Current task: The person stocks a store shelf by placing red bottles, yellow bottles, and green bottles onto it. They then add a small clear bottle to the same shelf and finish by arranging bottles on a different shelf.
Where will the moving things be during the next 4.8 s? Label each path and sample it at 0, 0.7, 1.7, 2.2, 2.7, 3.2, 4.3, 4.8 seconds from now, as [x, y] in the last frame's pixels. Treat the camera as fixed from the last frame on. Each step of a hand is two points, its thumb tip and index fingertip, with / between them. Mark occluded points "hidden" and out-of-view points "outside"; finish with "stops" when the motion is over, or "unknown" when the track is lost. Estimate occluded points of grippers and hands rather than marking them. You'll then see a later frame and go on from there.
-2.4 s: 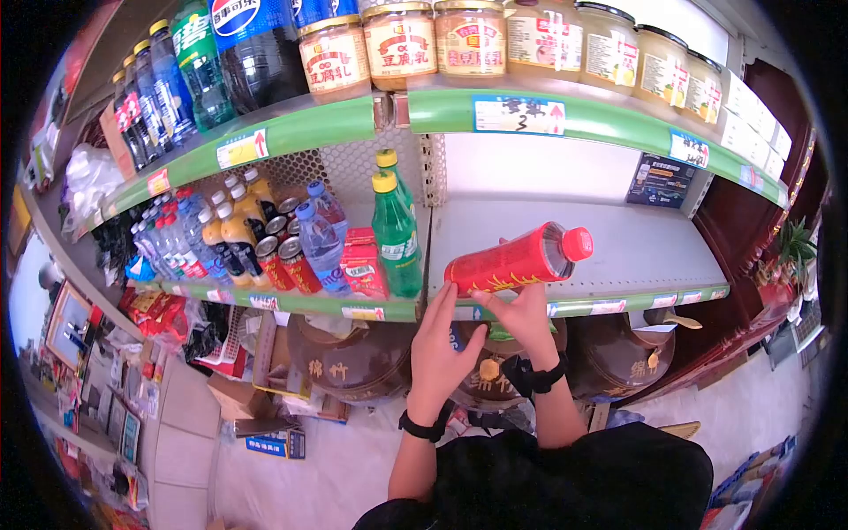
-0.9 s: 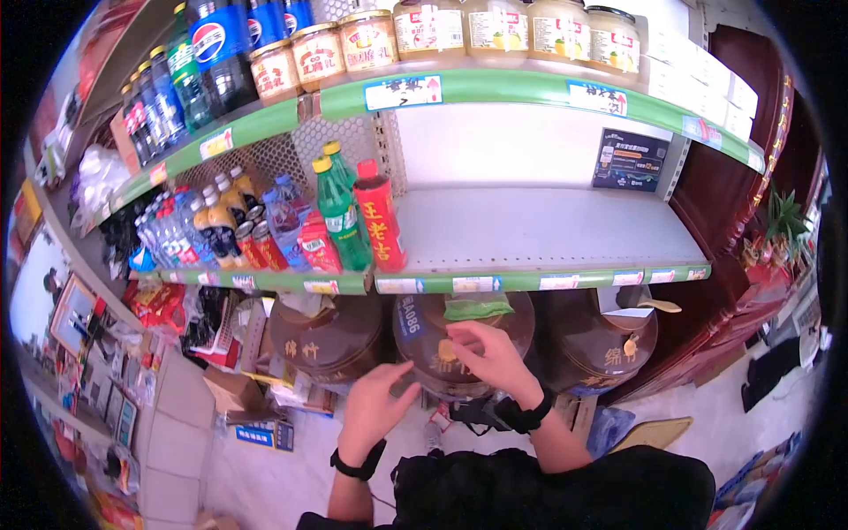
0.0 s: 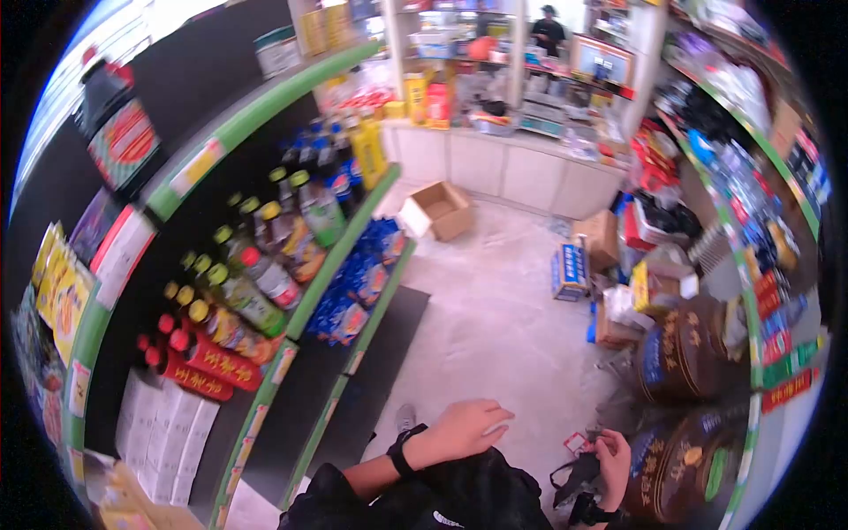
red herbal tea bottle: [219, 362] [208, 357] [502, 479] [655, 519] hidden hidden hidden hidden
left hand: [503, 429]/[509, 418] [224, 360]/[188, 354] [509, 493]/[510, 461] [649, 525]/[677, 503] [757, 466]/[772, 455] [771, 413]/[782, 405] [745, 409]/[759, 398] [648, 438]/[654, 428]
right hand: [598, 443]/[601, 433] [241, 384]/[221, 355] [498, 486]/[497, 449] [620, 518]/[645, 495] [756, 473]/[763, 471] [784, 415]/[791, 411] [785, 419]/[792, 413] [703, 487]/[706, 480]

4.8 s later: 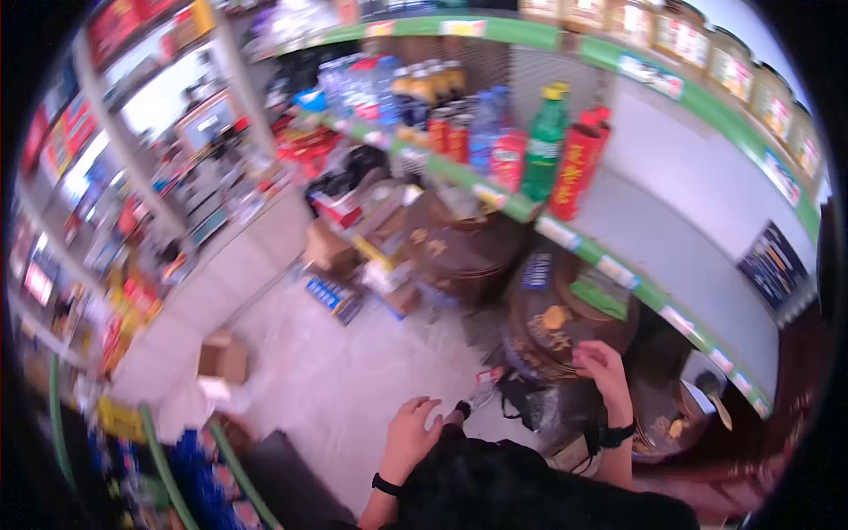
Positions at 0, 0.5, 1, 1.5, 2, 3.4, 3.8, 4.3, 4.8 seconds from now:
red herbal tea bottle: hidden hidden hidden hidden hidden [579, 436] [663, 189] [622, 136] [609, 120]
left hand: [440, 419]/[438, 403] [361, 528]/[353, 516] unknown
right hand: [582, 358]/[579, 347] [444, 471]/[438, 458] outside unknown

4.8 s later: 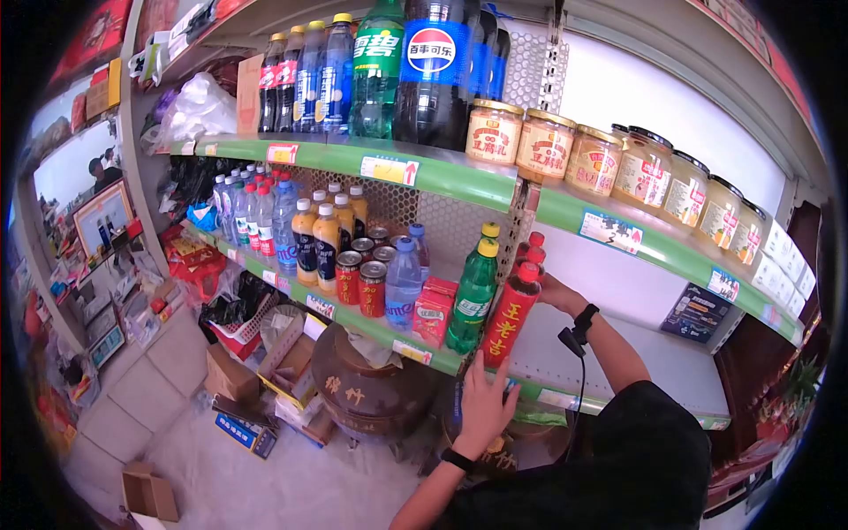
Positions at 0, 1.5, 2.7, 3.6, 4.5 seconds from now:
red herbal tea bottle: hidden hidden hidden outside [565, 327]

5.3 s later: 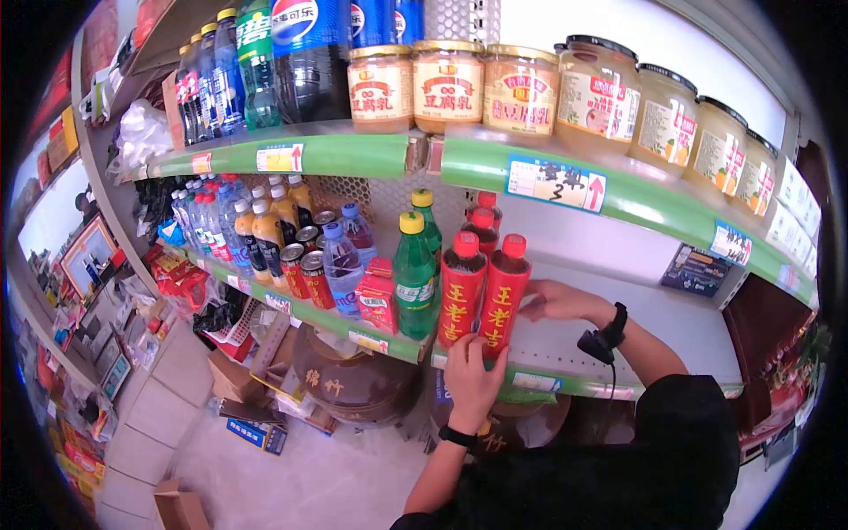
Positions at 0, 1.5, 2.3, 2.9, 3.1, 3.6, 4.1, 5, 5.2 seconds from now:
left hand: [504, 349]/[484, 341] [437, 501]/[426, 495] outside unknown
right hand: [523, 320]/[507, 290] [563, 392]/[552, 353] [532, 431]/[521, 414] unknown

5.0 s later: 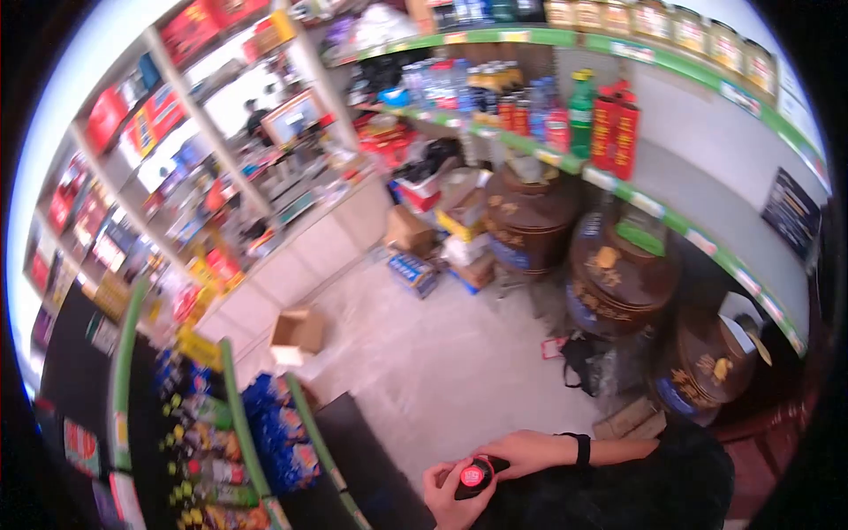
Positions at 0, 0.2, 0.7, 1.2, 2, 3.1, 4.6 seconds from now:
red herbal tea bottle: [474, 476] [526, 439] [621, 341] [673, 146] [645, 112] [639, 120] [639, 120]
left hand: [493, 476]/[469, 463] [548, 439]/[536, 418] [627, 344]/[637, 311] [628, 171]/[626, 154] [623, 184]/[623, 163] [569, 340]/[565, 329] [513, 449]/[507, 440]
right hand: [495, 479]/[473, 457] [541, 445]/[526, 415] [610, 353]/[614, 320] [663, 154]/[672, 140] [642, 143]/[638, 134] [648, 186]/[643, 174] [584, 295]/[578, 283]

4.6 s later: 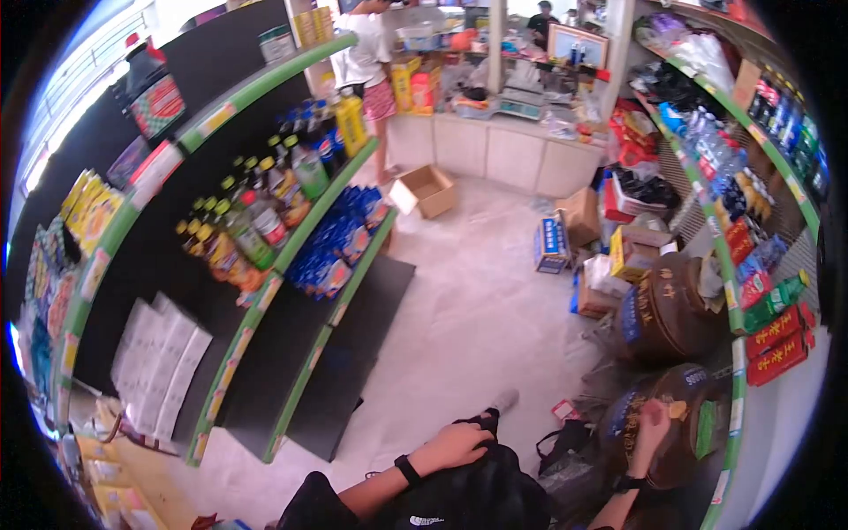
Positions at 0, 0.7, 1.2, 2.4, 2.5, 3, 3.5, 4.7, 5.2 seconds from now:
yellow-capped iced tea bottle: [233, 264] [233, 264] [233, 262] [432, 445] [472, 470] outside [750, 468] [778, 386] [778, 386]
left hand: [485, 450]/[489, 439] [313, 334]/[314, 319] [232, 267]/[212, 257] [420, 451]/[431, 429] [454, 472]/[478, 453] [592, 520]/[623, 517] [738, 450]/[751, 441] [725, 431]/[743, 413] [449, 428]/[448, 420]
right hand: [644, 414]/[652, 402] [414, 336]/[411, 323] [244, 280]/[242, 250] [431, 468]/[452, 439] [463, 490]/[492, 463] [581, 527]/[607, 517] [733, 461]/[749, 463] [759, 414]/[770, 410] [715, 474]/[728, 467]

